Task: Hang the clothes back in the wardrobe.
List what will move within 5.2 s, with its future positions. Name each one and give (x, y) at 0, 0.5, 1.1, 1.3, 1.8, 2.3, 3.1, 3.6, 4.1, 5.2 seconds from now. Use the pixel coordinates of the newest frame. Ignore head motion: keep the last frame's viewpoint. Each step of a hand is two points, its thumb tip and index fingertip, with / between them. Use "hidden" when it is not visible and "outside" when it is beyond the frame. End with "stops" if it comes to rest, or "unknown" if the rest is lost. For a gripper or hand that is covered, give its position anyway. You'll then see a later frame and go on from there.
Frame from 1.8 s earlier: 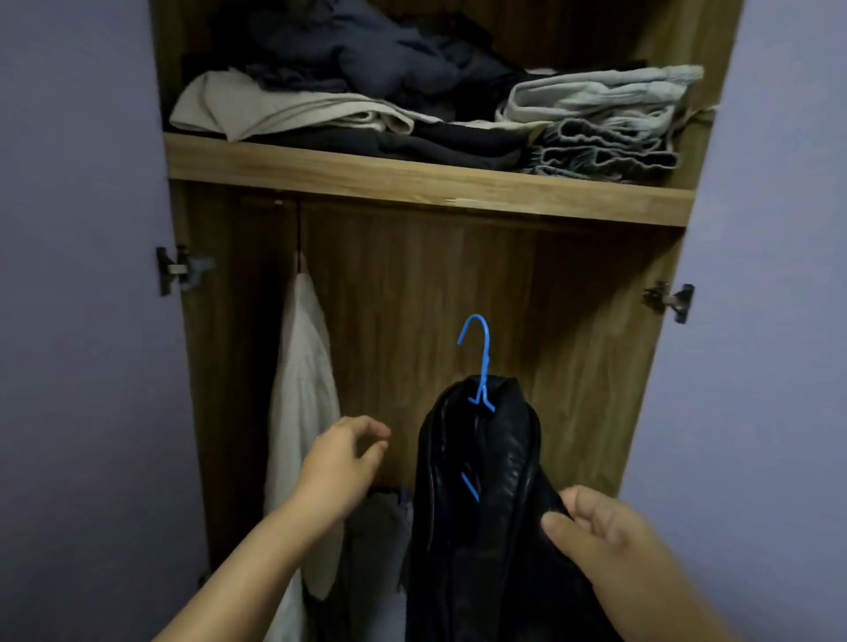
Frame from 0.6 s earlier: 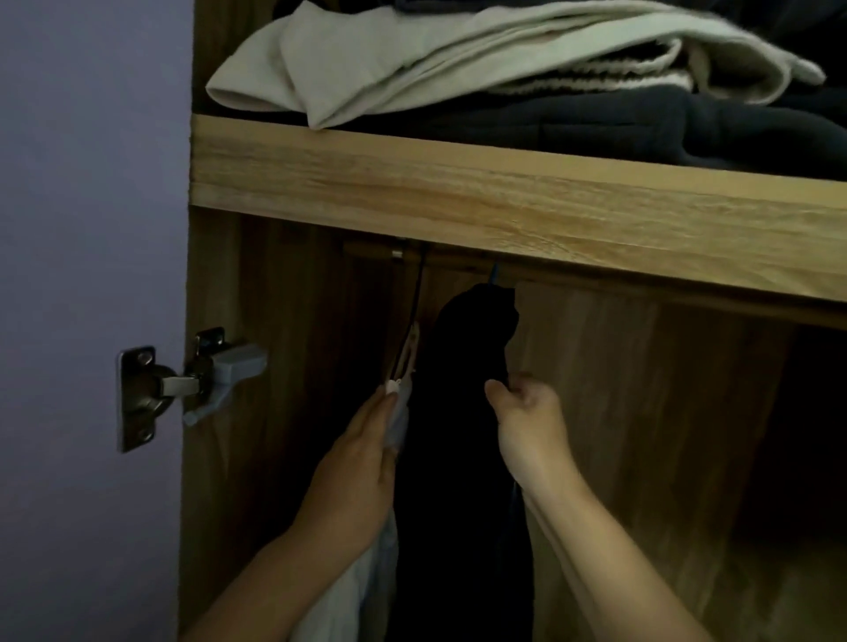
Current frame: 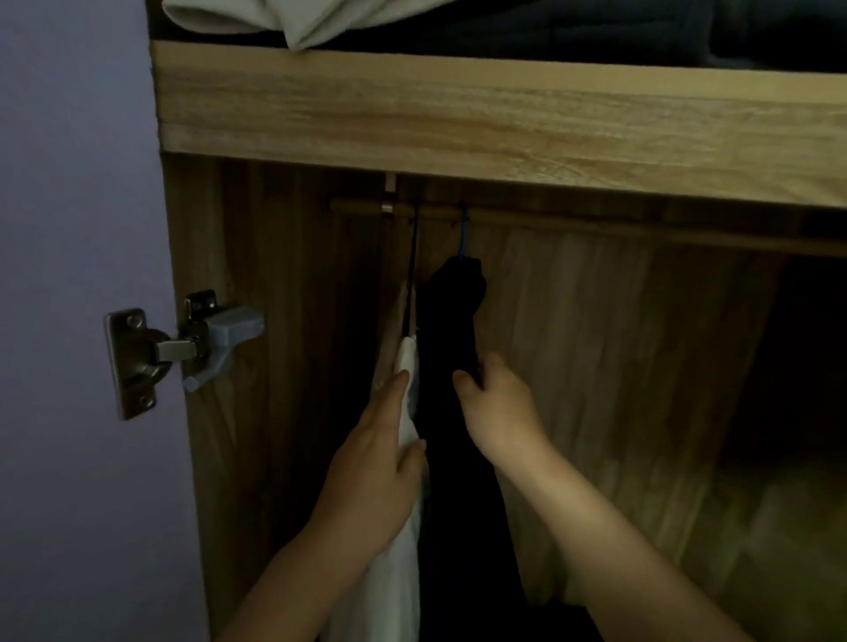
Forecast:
black jacket on blue hanger: (461, 463) (440, 561) (440, 561) (440, 561) hidden hidden hidden hidden hidden hidden
left hand: (425, 427)/(404, 355) (475, 540)/(460, 460) unknown
right hand: (460, 362)/(465, 349) (539, 629)/(526, 565) unknown

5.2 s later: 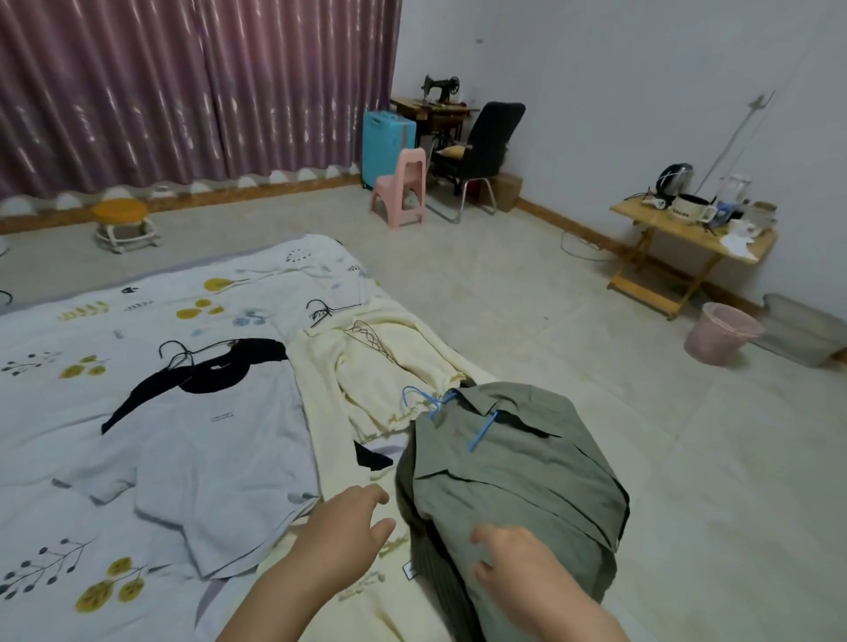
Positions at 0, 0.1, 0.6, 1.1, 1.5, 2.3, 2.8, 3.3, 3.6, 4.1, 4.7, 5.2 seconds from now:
sage green shirt on blue hanger: (523, 483) (523, 483) (523, 483) (499, 477) (499, 479) (559, 459) (641, 517) outside outside hidden hidden hidden
left hand: (395, 504)/(392, 481) (403, 481)/(402, 462) (433, 429)/(419, 422) (438, 441)/(417, 434) (452, 445)/(437, 430) (542, 397)/(538, 391) (714, 433)/(693, 421) outside unknown
right hand: (475, 553)/(470, 533) (476, 529)/(471, 514) (468, 423)/(464, 396) (461, 420)/(454, 389) (474, 408)/(468, 394) (596, 354)/(589, 352) outside unknown

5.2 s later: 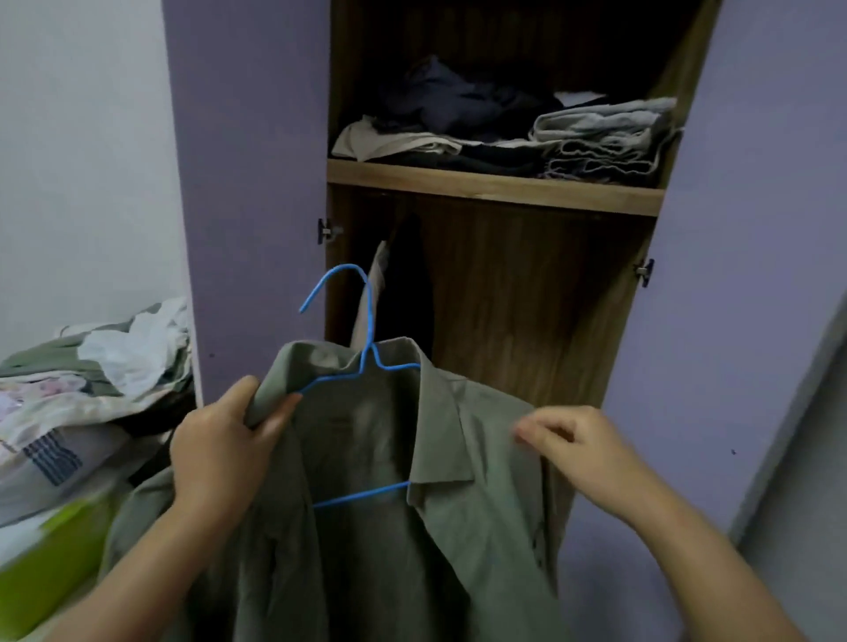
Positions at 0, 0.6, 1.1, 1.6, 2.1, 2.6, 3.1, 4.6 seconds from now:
sage green shirt on blue hanger: (364, 510) (491, 433) (493, 362) (464, 308) (435, 299) (424, 302) (424, 302) hidden
left hand: (294, 397)/(256, 423) (431, 353)/(412, 345) (432, 302)/(426, 287) (413, 273)/(403, 247) (407, 275)/(408, 249) (403, 284)/(397, 255) (355, 343)/(350, 337) outside
right hand: (508, 424)/(499, 442) (586, 357)/(601, 379) (536, 308)/(527, 322) (472, 262)/(464, 270) (427, 245)/(423, 251) (408, 277)/(411, 269) (390, 342)/(384, 338) outside

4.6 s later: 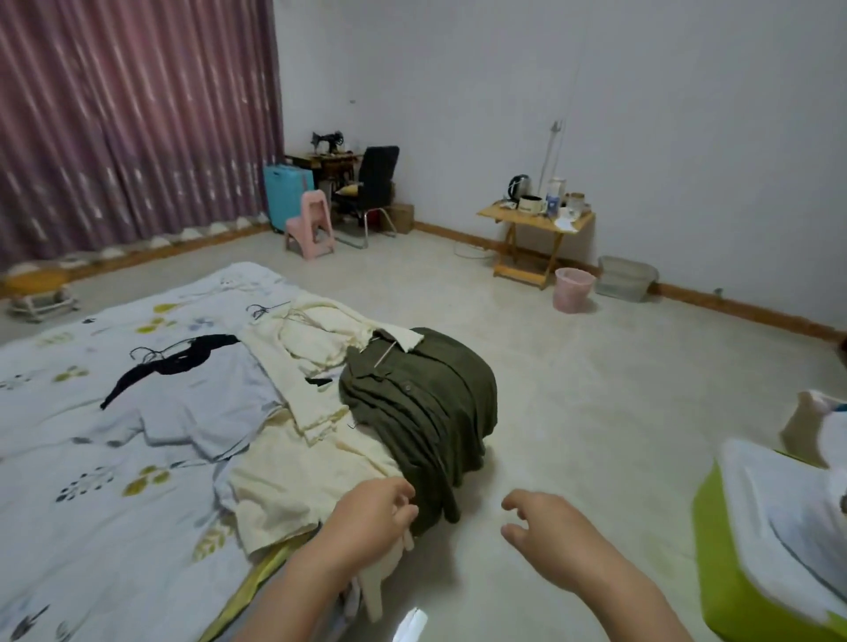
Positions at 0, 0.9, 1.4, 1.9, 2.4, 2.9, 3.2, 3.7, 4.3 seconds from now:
dark green striped shirt bunched with pale shirt on hangers: (423, 404) (423, 404) (423, 404) (423, 401) (420, 383) (435, 370) (454, 374) (502, 348) (650, 367)
left hand: (419, 499)/(421, 486) (361, 345)/(363, 347) (359, 356)/(354, 354) (367, 363)/(361, 363) (389, 335)/(383, 336) (415, 308)/(412, 308) (442, 306)/(441, 305) (504, 260)/(502, 258) (715, 202)/(698, 200)
right hand: (500, 515)/(496, 494) (396, 353)/(395, 354) (373, 353)/(370, 347) (378, 369)/(375, 367) (402, 336)/(396, 335) (421, 284)/(411, 273) (455, 279)/(447, 275) (549, 240)/(552, 239) (717, 251)/(726, 258)

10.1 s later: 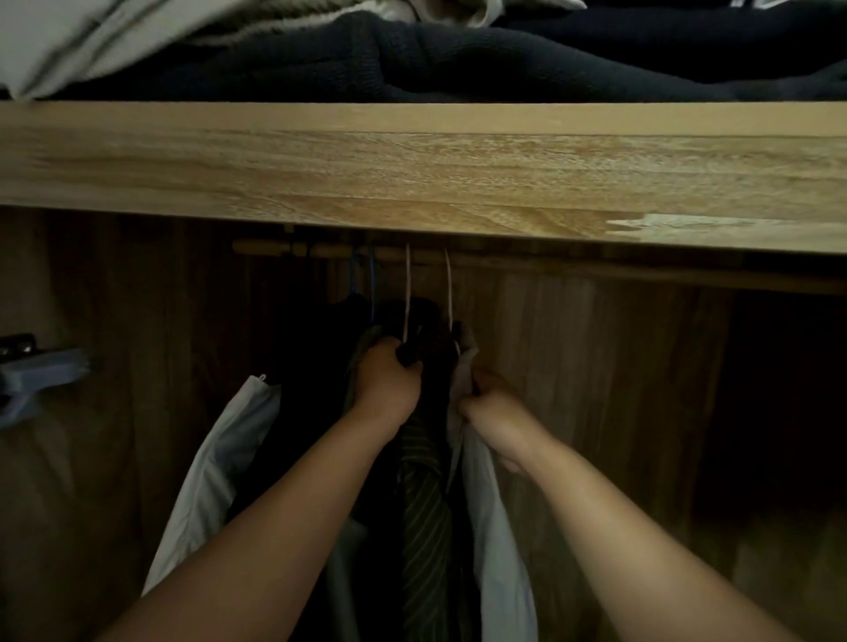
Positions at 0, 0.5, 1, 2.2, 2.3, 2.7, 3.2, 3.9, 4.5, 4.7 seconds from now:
dark green striped shirt bunched with pale shirt on hangers: (437, 483) (418, 528) outside hidden hidden hidden hidden hidden hidden hidden
left hand: (413, 357)/(415, 350) (430, 436)/(403, 366) outside unknown
right hand: (460, 394)/(451, 362) (433, 467)/(430, 419) outside unknown

